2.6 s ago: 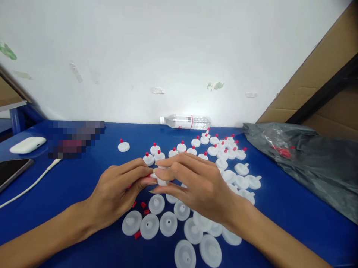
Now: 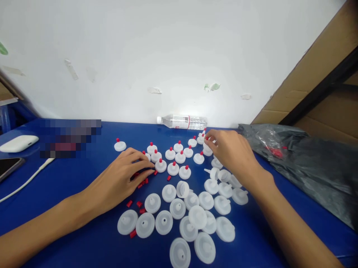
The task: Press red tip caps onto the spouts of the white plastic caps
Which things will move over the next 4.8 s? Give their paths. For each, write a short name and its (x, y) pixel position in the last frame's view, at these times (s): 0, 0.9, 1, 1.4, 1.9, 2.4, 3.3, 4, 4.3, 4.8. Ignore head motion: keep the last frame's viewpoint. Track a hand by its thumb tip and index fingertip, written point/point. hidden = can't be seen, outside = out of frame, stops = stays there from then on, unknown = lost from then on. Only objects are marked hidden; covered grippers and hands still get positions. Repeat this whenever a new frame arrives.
white plastic spout cap with red tip: (208, 147) (201, 146) (201, 147) (202, 146) (202, 146) (202, 146) (203, 146) (200, 145) (199, 146) (198, 147)
right hand: (210, 140)/(208, 140) (205, 140)/(201, 141) (205, 141)/(202, 141) (205, 140)/(202, 139) (205, 140)/(202, 139) (206, 140)/(202, 140) (206, 140)/(202, 139) (201, 140)/(199, 141) (201, 142)/(201, 145) (201, 139)/(201, 142)

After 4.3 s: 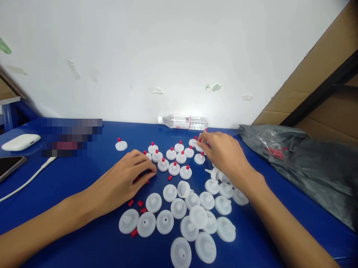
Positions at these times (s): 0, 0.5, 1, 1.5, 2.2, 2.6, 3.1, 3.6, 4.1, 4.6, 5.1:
right hand: (202, 142)/(202, 145) (202, 139)/(202, 142) (216, 144)/(212, 150) (208, 142)/(209, 150) (201, 143)/(206, 151) (203, 142)/(209, 150) (206, 135)/(209, 139) (205, 135)/(208, 139) (207, 138)/(206, 138) (210, 144)/(209, 145) (208, 145)/(206, 146)

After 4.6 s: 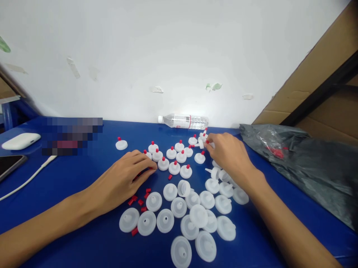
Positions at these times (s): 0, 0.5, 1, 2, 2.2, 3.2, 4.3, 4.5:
right hand: (210, 143)/(209, 144) (209, 144)/(206, 146) (205, 146)/(202, 148) (202, 146)/(199, 143) (205, 148)/(198, 144) (203, 148)/(196, 139) (205, 149)/(196, 143) (206, 149)/(196, 144)

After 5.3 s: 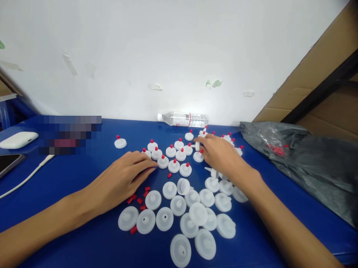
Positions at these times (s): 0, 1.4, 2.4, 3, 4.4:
right hand: (209, 148)/(195, 141) (201, 146)/(196, 142) (201, 146)/(195, 138) (202, 146)/(193, 137) (198, 145)/(195, 140)

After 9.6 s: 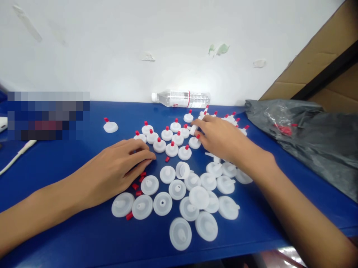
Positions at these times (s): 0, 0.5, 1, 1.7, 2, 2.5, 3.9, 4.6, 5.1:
white plastic spout cap with red tip: (194, 130) (193, 130) (193, 130) (193, 130) (192, 130) (193, 131) (188, 132) (185, 129) (184, 119)
left hand: (146, 161)/(155, 161) (148, 162)/(156, 159) (147, 162)/(155, 160) (147, 162)/(155, 159) (146, 162)/(155, 159) (146, 162)/(155, 159) (147, 157)/(152, 156) (143, 154)/(153, 147) (142, 150)/(151, 145)
right hand: (199, 130)/(194, 126) (199, 130)/(195, 126) (200, 131)/(194, 126) (199, 131)/(194, 126) (199, 132)/(194, 126) (199, 131)/(194, 126) (195, 131)/(189, 131) (193, 127)/(193, 130) (191, 120)/(192, 124)

